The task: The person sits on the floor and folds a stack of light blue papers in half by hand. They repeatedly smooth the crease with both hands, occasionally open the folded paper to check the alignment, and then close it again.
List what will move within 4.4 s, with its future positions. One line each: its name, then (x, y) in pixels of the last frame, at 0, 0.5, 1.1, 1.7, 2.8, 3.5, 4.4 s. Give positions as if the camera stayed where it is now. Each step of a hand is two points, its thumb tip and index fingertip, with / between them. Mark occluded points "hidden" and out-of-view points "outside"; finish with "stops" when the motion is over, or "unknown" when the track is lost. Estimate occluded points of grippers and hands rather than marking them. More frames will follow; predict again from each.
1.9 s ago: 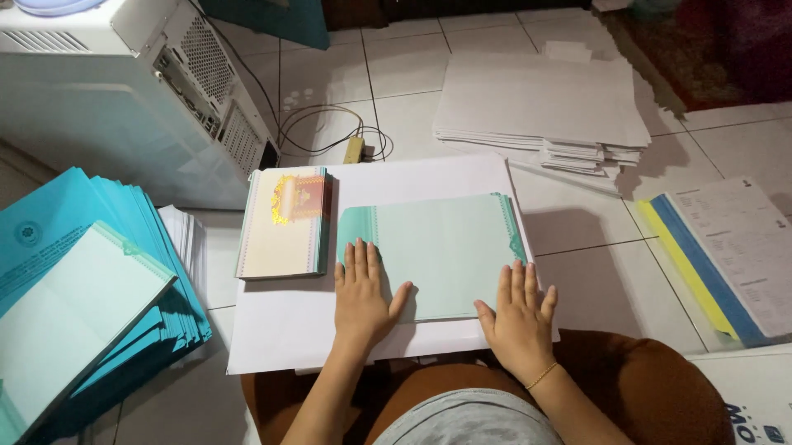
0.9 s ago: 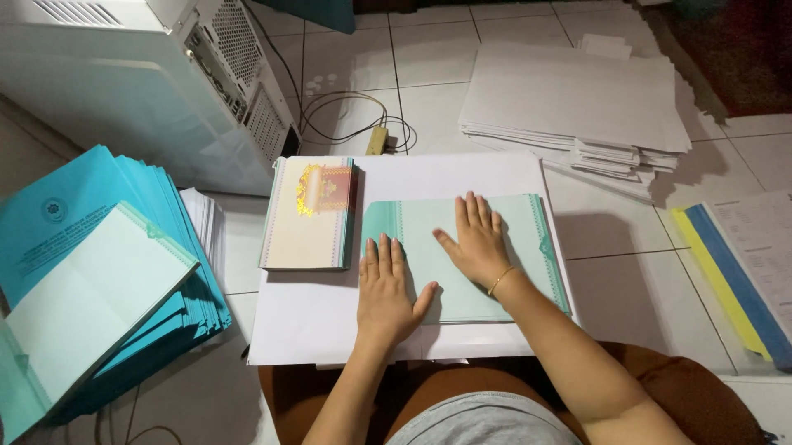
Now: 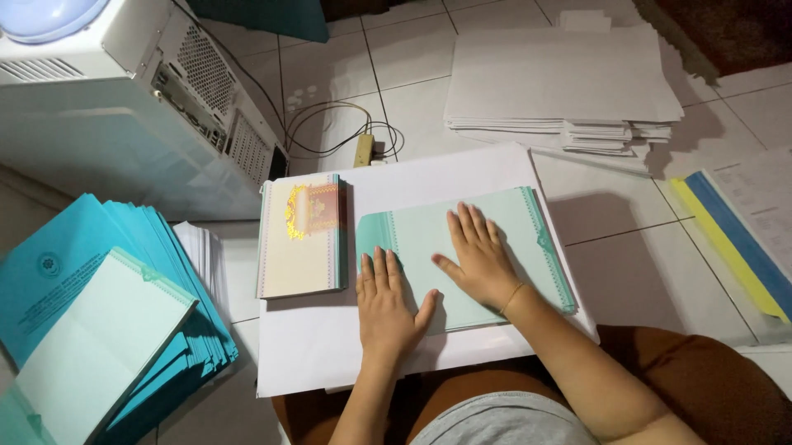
left hand: (436, 290)/(387, 251) (435, 291)/(387, 253) (438, 289)/(390, 255) (440, 291)/(391, 254) (429, 284)/(390, 253) (447, 242)/(408, 211) (459, 333)/(457, 282)
right hand: (432, 257)/(450, 211) (525, 312)/(558, 266) (437, 269)/(459, 227) (429, 237)/(449, 201) (505, 295)/(533, 259) (466, 307)/(472, 263) (464, 314)/(467, 269)

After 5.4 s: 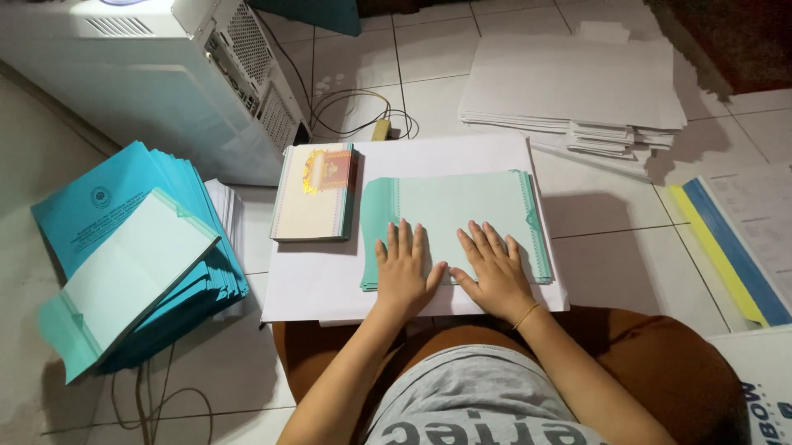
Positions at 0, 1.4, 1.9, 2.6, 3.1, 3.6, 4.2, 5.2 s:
stack of light blue papers with teal borders: (450, 230) (512, 229) (473, 237) (483, 238) (240, 230) (80, 263) (119, 266) (129, 272)
left hand: (447, 264)/(418, 228) (426, 236)/(401, 213) (373, 258)/(363, 241) (374, 281)/(374, 266) (205, 333)/(177, 316) (47, 347)/(14, 340) (85, 350)/(71, 357) (350, 241)/(324, 222)
right hand: (451, 271)/(458, 234) (593, 267)/(593, 253) (552, 261)/(553, 246) (536, 277)/(544, 270) (355, 235)/(345, 206) (181, 228)/(172, 204) (201, 235)/(202, 217) (352, 206)/(371, 173)

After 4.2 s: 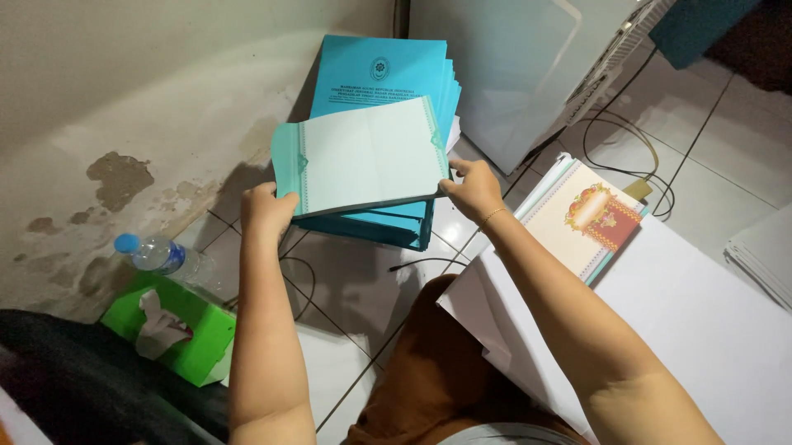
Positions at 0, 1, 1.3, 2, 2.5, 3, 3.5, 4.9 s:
folded cream card with gold ornament and light blue inside: (584, 225) (580, 241) (626, 321) (690, 402) (688, 386) (727, 399) (771, 415) (681, 389)
left hand: (290, 202)/(272, 192) (583, 323)/(570, 281) (583, 334)/(574, 296) outside/(695, 418) (644, 381)/(637, 355) (703, 423)/(712, 397) (643, 386)/(636, 336) (663, 393)/(639, 331)
right hand: (439, 183)/(447, 165) (600, 282)/(646, 266) (658, 362)/(694, 346) (689, 431)/(731, 423) outside outside outside (666, 385)/(698, 360)

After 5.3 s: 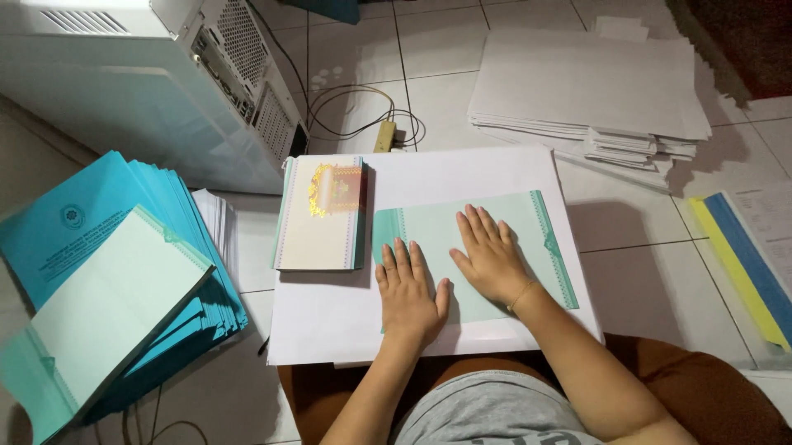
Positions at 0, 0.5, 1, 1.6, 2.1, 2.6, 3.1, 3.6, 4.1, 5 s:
right hand: (451, 250)/(459, 217) (463, 307)/(471, 261) (456, 282)/(465, 239) (471, 297)/(482, 259) (456, 282)/(464, 243) (443, 230)/(458, 197) (447, 259)/(462, 223) (490, 314)/(495, 274) (465, 290)/(475, 253) (448, 228)/(464, 197)

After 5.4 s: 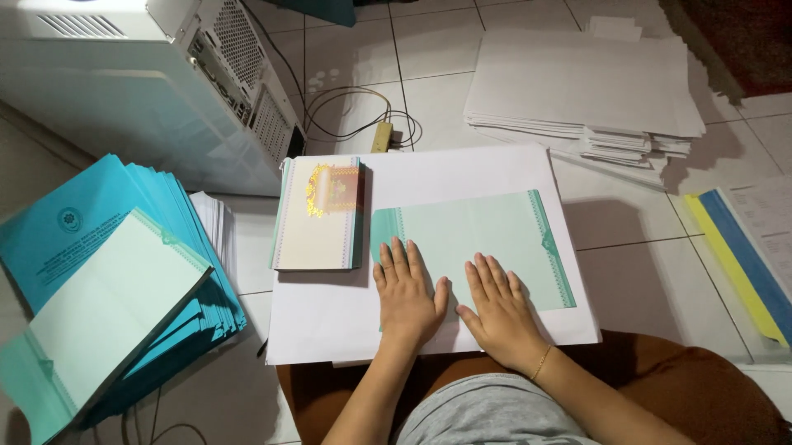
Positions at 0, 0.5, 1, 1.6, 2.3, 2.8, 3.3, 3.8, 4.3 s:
left hand: (446, 278)/(410, 247) (446, 278)/(409, 245) (443, 276)/(407, 242) (444, 277)/(409, 241) (447, 279)/(411, 246) (448, 279)/(412, 247) (446, 280)/(410, 245) (447, 277)/(409, 244) (452, 243)/(411, 209)
right hand: (459, 307)/(467, 266) (447, 254)/(460, 221) (538, 295)/(560, 261) (451, 237)/(463, 202) (443, 226)/(461, 197) (440, 235)/(457, 203) (518, 292)/(535, 259) (477, 293)/(484, 253) (479, 292)/(486, 253)

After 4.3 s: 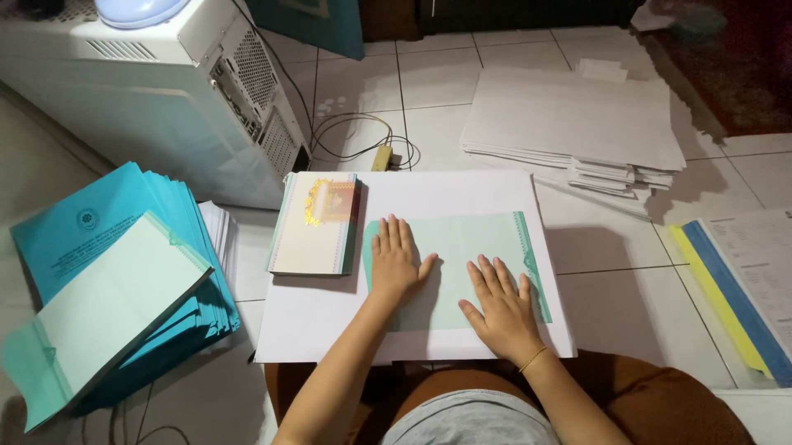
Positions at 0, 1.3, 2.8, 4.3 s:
left hand: (437, 255)/(401, 223) (434, 246)/(392, 219) (438, 305)/(403, 265) (437, 306)/(402, 266)
right hand: (461, 302)/(469, 266) (460, 304)/(468, 267) (434, 252)/(448, 223) (443, 310)/(461, 275)

